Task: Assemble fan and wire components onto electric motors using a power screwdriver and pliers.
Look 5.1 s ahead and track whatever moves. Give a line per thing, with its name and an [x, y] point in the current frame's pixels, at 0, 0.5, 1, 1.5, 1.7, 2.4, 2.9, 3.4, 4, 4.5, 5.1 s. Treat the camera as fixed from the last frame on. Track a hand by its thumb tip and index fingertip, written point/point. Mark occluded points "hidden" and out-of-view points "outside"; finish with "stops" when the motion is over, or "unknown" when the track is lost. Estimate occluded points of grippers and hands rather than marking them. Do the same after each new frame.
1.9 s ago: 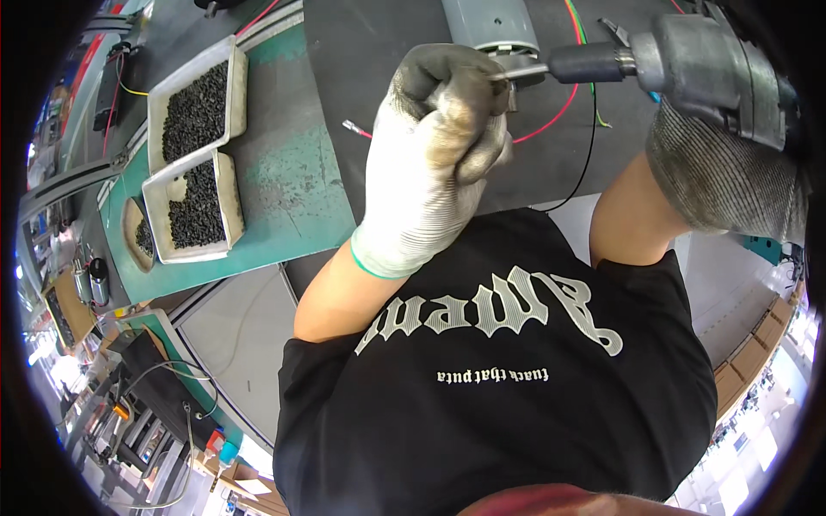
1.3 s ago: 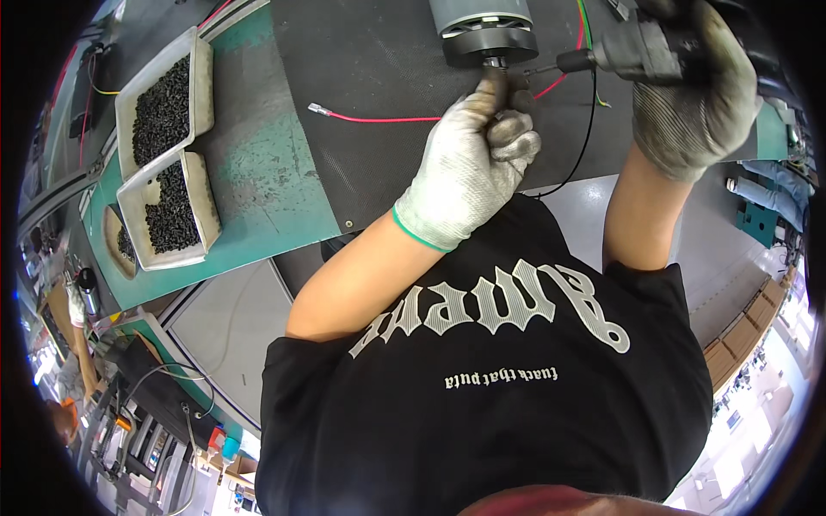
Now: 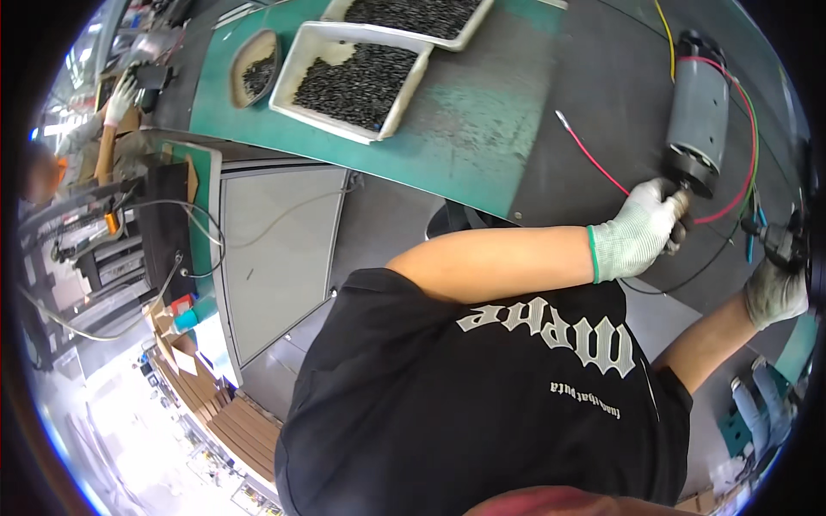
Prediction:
pneumatic power screwdriver: [794, 245] [787, 265] [784, 264] [774, 258] [771, 254] [781, 293] [783, 289] [766, 271] [775, 232] [762, 223] hidden
gray electric motor with fan and wires: [697, 114] [701, 116] [701, 116] [701, 116] [701, 116] [701, 116] [701, 116] [701, 116] [699, 150] [701, 156] [700, 143]
left hand: [691, 196]/[689, 204] [342, 39]/[324, 33] [324, 41]/[311, 37] [331, 45]/[330, 41] [339, 40]/[328, 38] [672, 167]/[659, 152] [716, 197]/[724, 211] [696, 214]/[682, 240] [688, 196]/[689, 203] [693, 205]/[689, 214] [680, 186]/[688, 201]

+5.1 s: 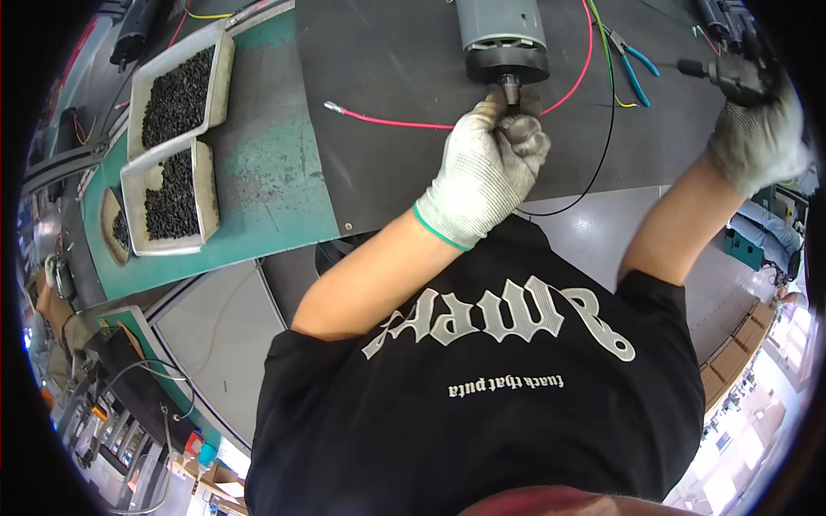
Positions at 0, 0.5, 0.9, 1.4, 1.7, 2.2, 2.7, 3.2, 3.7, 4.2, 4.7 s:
pneumatic power screwdriver: [742, 77] hidden hidden hidden hidden hidden hidden hidden hidden outside outside
blue-handled pliers: [626, 55] [652, 61] [668, 64] [682, 72] [685, 34] [647, 21] [633, 21] [620, 40] outside [735, 106] [739, 145]
gray electric motor with fan and wires: [502, 28] outside outside outside outside outside outside outside [526, 1] [602, 10] [621, 80]
left hand: [503, 86]/[521, 95] [185, 181]/[175, 168] [116, 202]/[112, 199] [93, 215]/[99, 207] [333, 11]/[333, 4] [582, 8]/outside [573, 50]/[563, 54] outside outside [670, 52]/outside [668, 152]/[712, 56]

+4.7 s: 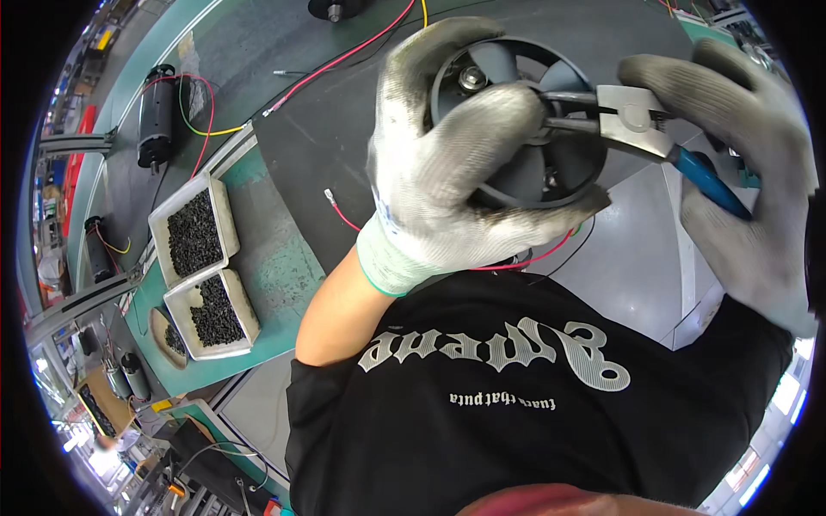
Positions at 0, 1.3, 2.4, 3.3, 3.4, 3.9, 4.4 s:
blue-handled pliers: [652, 132] [550, 50] stops
gray electric motor with fan and wires: [519, 125] [518, 159] outside hidden hidden hidden hidden
gray electric motor with fan and wires: [336, 6] [336, 6] [336, 6] [341, 2] [355, 22] [380, 75] [380, 75]
left hand: [567, 185]/[544, 90] [540, 229]/[509, 81] [452, 202]/[430, 157] [192, 218]/[181, 212] [190, 222]/[177, 214] [184, 232]/[176, 219] [176, 238]/[179, 231]
right hand: [687, 120]/[630, 45] [562, 192]/[534, 150] outside [330, 6]/outside [339, 33]/outside outside outside

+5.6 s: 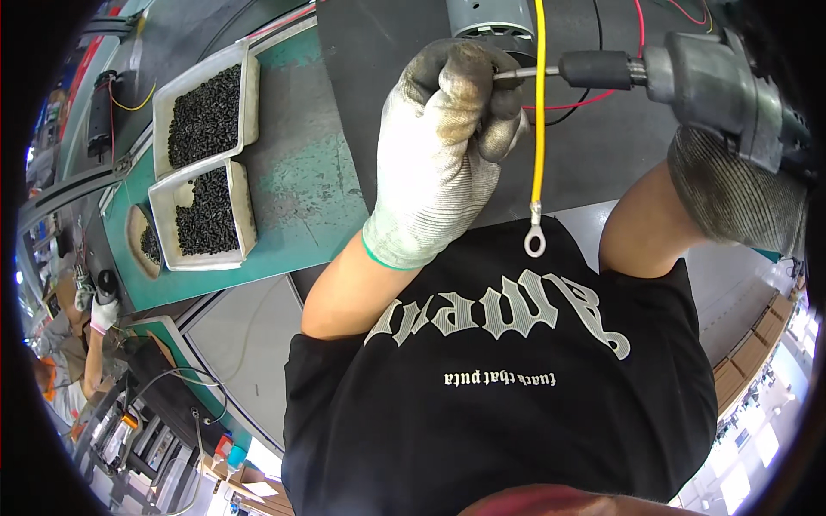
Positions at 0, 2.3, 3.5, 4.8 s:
pneumatic power screwdriver: [720, 90] [659, 36] [715, 83] [696, 103]
left hand: [448, 50]/[504, 70] [342, 139]/[334, 139] [471, 65]/[510, 47] [529, 86]/[541, 108]
right hand: [750, 125]/[682, 37] [684, 15]/[679, 8] unknown

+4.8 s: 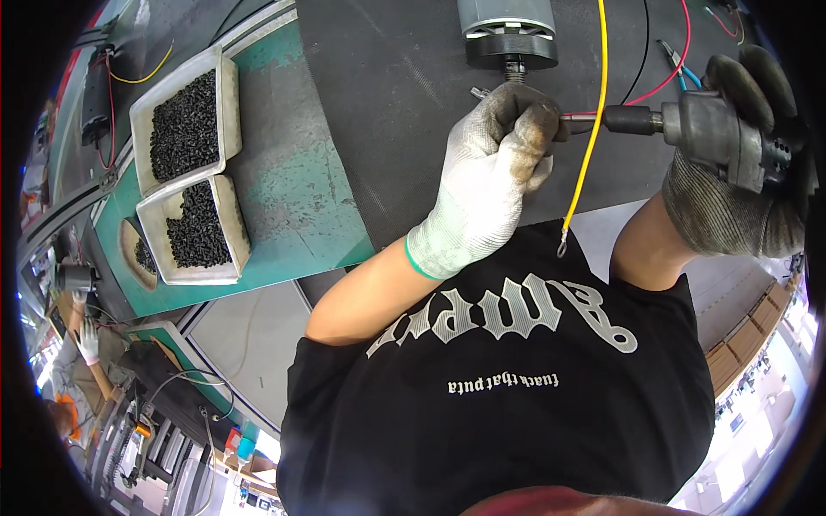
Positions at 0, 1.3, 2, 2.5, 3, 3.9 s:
pneumatic power screwdriver: [723, 137] [675, 64] [614, 55] hidden hidden hidden
blue-handled pliers: [676, 62] [676, 62] [676, 62] [676, 62] [676, 62] [702, 96]
gray electric motor with fan and wires: [507, 19] [511, 23] [523, 26] outside stops
left hand: [542, 102]/[551, 120] [495, 82]/[518, 91] [524, 90]/[538, 98] [248, 212]/[240, 190] [133, 224]/[130, 226] [130, 245]/[126, 237]

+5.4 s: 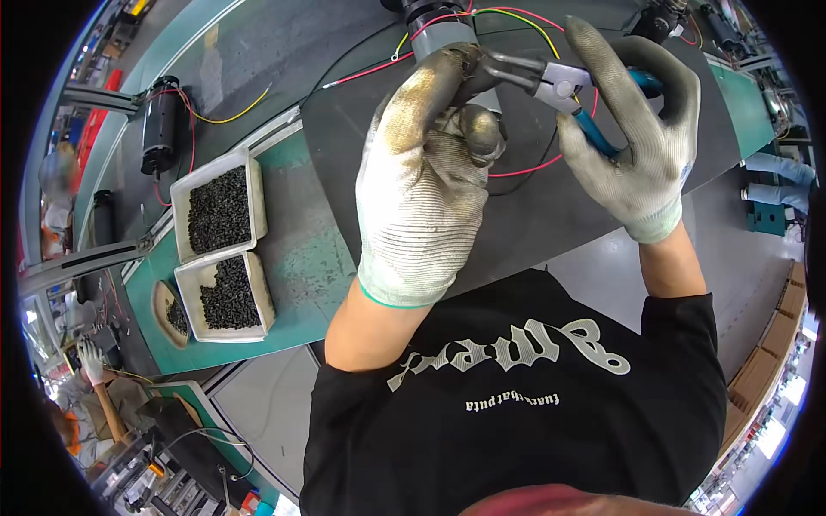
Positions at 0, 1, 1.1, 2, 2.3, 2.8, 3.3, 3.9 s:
blue-handled pliers: [577, 93] [515, 43] [517, 32] [643, 31] [600, 73] [560, 113] stops
gray electric motor with fan and wires: [448, 45] [464, 81] [462, 78] [511, 117] [504, 118] outside hidden hidden
gray electric motor with fan and wires: outside outside outside outside outside outside outside [391, 92]
left hand: [411, 73]/[452, 51] [440, 8]/[408, 33] [459, 9]/[414, 35] [564, 200]/[524, 75] [562, 206]/[519, 69] [471, 346]/[474, 272] [196, 251]/[191, 250] [198, 213]/[188, 198]
right hand: [585, 108]/[572, 31] [520, 36]/[512, 43] [517, 49]/[505, 53] [644, 48]/outside [547, 163]/[572, 97] outside outside [385, 116]/[403, 45]

